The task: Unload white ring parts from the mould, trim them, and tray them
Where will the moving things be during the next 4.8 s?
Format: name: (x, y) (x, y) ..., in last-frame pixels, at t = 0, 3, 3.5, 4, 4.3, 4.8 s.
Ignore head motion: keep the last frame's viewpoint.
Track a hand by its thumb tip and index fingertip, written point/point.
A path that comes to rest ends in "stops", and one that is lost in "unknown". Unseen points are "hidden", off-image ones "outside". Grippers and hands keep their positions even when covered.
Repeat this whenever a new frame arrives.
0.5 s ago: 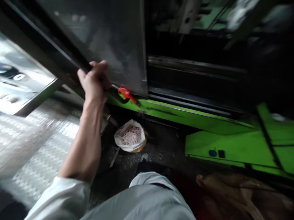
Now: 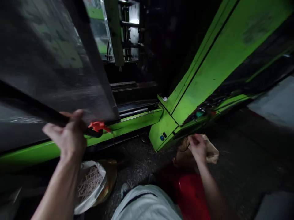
sliding machine door with dark window: (53, 70) outside stops

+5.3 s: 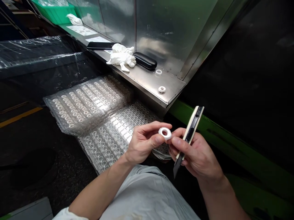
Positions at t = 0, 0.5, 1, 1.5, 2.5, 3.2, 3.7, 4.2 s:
white plastic ring: (165, 133) (162, 132) (158, 130) (153, 132) (157, 141) (169, 139) (179, 138) (161, 138)
cream and black utility knife: (189, 138) (215, 140) (240, 134) (227, 135) (223, 142) (213, 139) (233, 154) (211, 142)
left hand: (166, 138)/(170, 127) (162, 139)/(166, 125) (159, 133)/(165, 123) (159, 147)/(157, 123) (163, 154)/(164, 133) (173, 148)/(177, 137) (185, 150)/(180, 133) (168, 149)/(164, 133)
right hand: (172, 139)/(168, 144) (190, 146)/(183, 147) (213, 133)/(211, 131) (203, 133)/(205, 127) (174, 141)/(174, 137) (193, 132)/(190, 135) (218, 146)/(210, 150) (190, 141)/(190, 140)

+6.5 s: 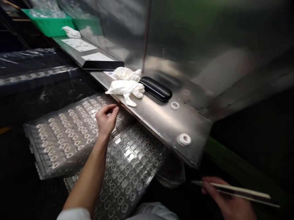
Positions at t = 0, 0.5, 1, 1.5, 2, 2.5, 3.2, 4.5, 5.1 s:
white plastic ring: (185, 139) (186, 138) outside hidden hidden hidden hidden hidden outside
cream and black utility knife: (237, 193) outside hidden hidden hidden hidden hidden hidden hidden
left hand: (119, 108)/(119, 105) (195, 150)/(190, 135) unknown
right hand: (208, 182)/(206, 180) outside unknown

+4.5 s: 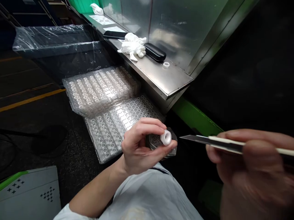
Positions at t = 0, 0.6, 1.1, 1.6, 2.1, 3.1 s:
white plastic ring: (166, 137) (166, 135) (167, 134) (167, 134) (170, 134) (234, 164)
cream and black utility knife: (241, 147) (240, 166) (246, 155) (247, 151) (251, 146) (293, 183)
left hand: (176, 144)/(166, 134) (174, 142)/(167, 133) (174, 144)/(169, 129) (172, 143)/(171, 129) (173, 139)/(176, 132) (247, 187)/(244, 156)
right hand: (243, 136)/(237, 136) (192, 154)/(201, 146) (203, 151)/(208, 141) (193, 147)/(198, 141) (204, 130)/(205, 132) (275, 165)/(263, 171)

